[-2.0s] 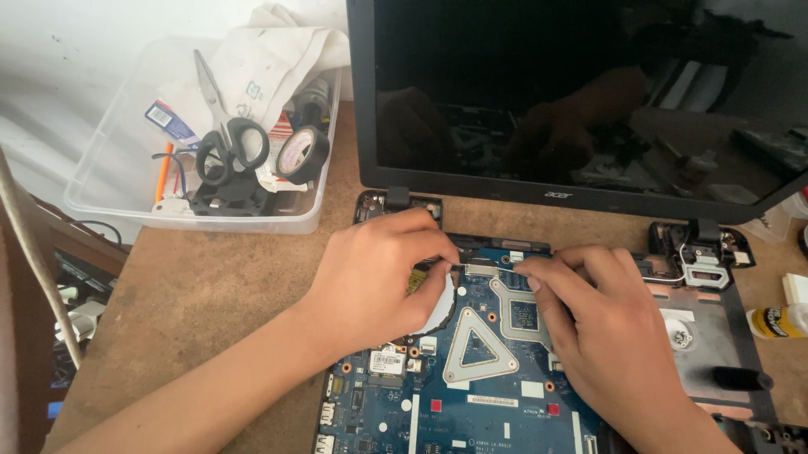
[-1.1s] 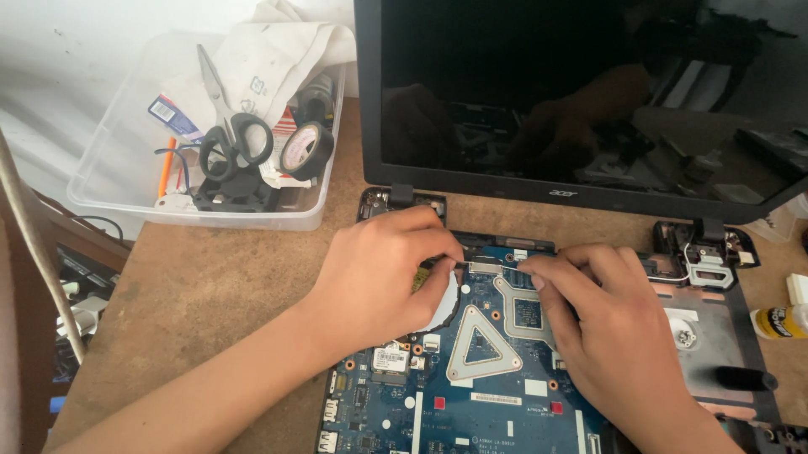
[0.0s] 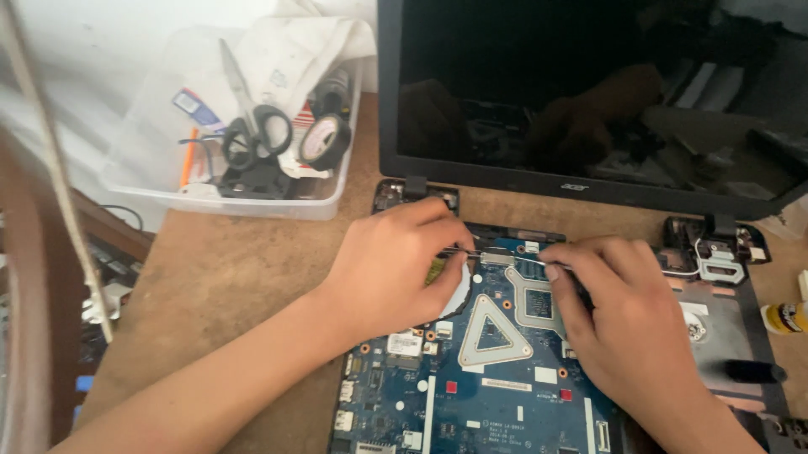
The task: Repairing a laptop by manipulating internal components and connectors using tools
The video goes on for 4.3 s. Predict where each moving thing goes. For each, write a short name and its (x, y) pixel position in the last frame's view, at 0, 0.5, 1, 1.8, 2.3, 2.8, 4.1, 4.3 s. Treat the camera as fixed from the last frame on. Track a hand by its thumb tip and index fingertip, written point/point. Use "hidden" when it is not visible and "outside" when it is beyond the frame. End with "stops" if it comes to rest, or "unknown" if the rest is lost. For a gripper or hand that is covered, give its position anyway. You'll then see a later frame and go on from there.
metal tweezers: (454, 250) (374, 248) (359, 242) (398, 247) (392, 254) (398, 280) (392, 269) (398, 282)
thin metal pry tool: (535, 261) (604, 252) (598, 289) (591, 337) (612, 358) (618, 366) (603, 279) (600, 263)
left hand: (459, 256)/(465, 252) (352, 271)/(358, 285) (373, 266)/(363, 258) (392, 313)/(393, 265) (391, 306)/(387, 266) (381, 310)/(385, 286) (370, 271)/(370, 280) (376, 281)/(379, 293)
right hand: (554, 272)/(546, 254) (617, 264)/(611, 253) (571, 289)/(577, 278) (549, 323)/(560, 292) (564, 346)/(574, 319) (568, 352)/(579, 325) (586, 306)/(610, 277) (596, 297)/(618, 271)

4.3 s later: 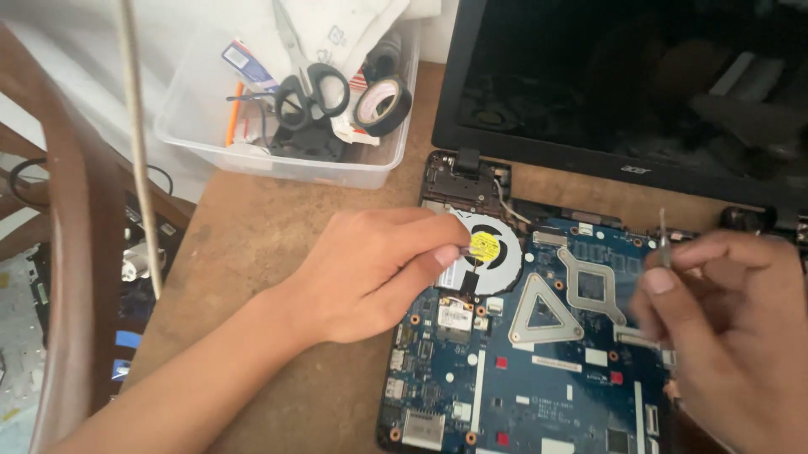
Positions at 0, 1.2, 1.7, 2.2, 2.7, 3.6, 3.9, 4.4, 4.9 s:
metal tweezers: (465, 251) (445, 304) (480, 290) (435, 233) (439, 258) stops
thin metal pry tool: (664, 246) (673, 336) (658, 347) (622, 333) (557, 389) (549, 391) (540, 380) stops
left hand: (445, 249)/(442, 262) (502, 331)/(503, 315) (534, 337)/(539, 325) (472, 276)/(460, 280) (479, 306)/(472, 295) stops
right hand: (655, 280)/(684, 254) (536, 359)/(568, 285) (543, 340)/(564, 295) (589, 324)/(554, 318) (523, 375)/(532, 374) (550, 407)/(532, 369) (504, 351)/(513, 371) (503, 346)/(510, 369) (504, 356)/(514, 374)

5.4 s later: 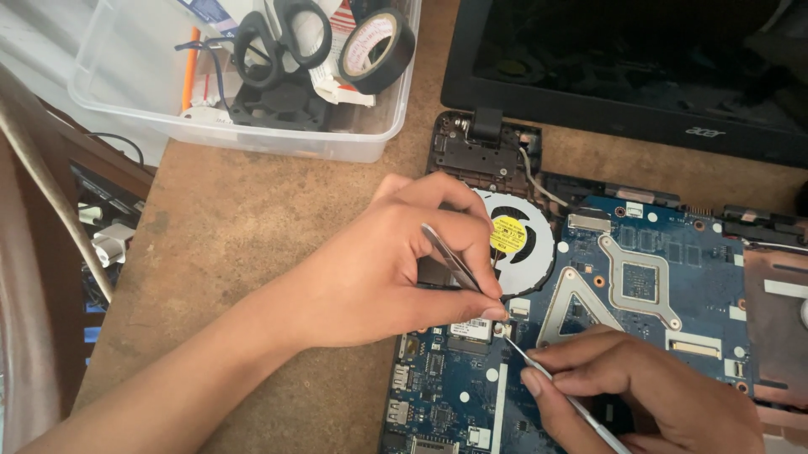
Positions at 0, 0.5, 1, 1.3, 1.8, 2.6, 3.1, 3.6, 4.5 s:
metal tweezers: (452, 260) (453, 259) (452, 259) (452, 259) (452, 259) (447, 246) (451, 252) (442, 213) (507, 324)
thin metal pry tool: (576, 404) (576, 403) (574, 403) (579, 405) (583, 403) (598, 407) (600, 418) (614, 405) (637, 413)
left hand: (501, 326)/(493, 306) (502, 324)/(493, 304) (501, 322)/(492, 306) (503, 324)/(495, 305) (502, 323)/(495, 299) (499, 310)/(487, 296) (502, 316)/(490, 305) (495, 259)/(479, 273) (507, 347)/(480, 323)
right hand: (530, 363)/(534, 385) (530, 373)/(533, 381) (530, 366)/(531, 388) (531, 359)/(534, 388) (534, 362)/(538, 392) (546, 381)/(566, 390) (526, 369)/(539, 385) (539, 361)/(555, 361) (553, 356)/(570, 362)

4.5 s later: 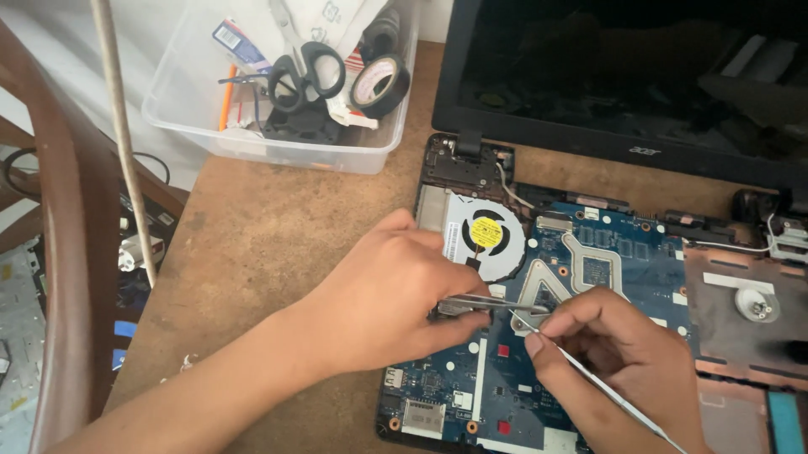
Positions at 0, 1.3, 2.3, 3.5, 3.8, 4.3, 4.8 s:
metal tweezers: (486, 304) (464, 292) (479, 268) (457, 238) (460, 241) (448, 166) (446, 257)
thin metal pry tool: (598, 382) (598, 378) (606, 369) (551, 343) (552, 334) (594, 342) (569, 340)
left hand: (486, 322)/(464, 305) (488, 339)/(480, 312) (487, 293)/(465, 302) (451, 263)/(430, 274) (452, 268)/(432, 275) (418, 178)/(428, 210) (420, 275)/(443, 289)
right hand: (529, 338)/(543, 342) (528, 334)/(541, 335) (545, 305)/(512, 301) (502, 304)/(494, 303) (505, 299)/(499, 301) (525, 299)/(503, 285) (510, 308)/(493, 294)

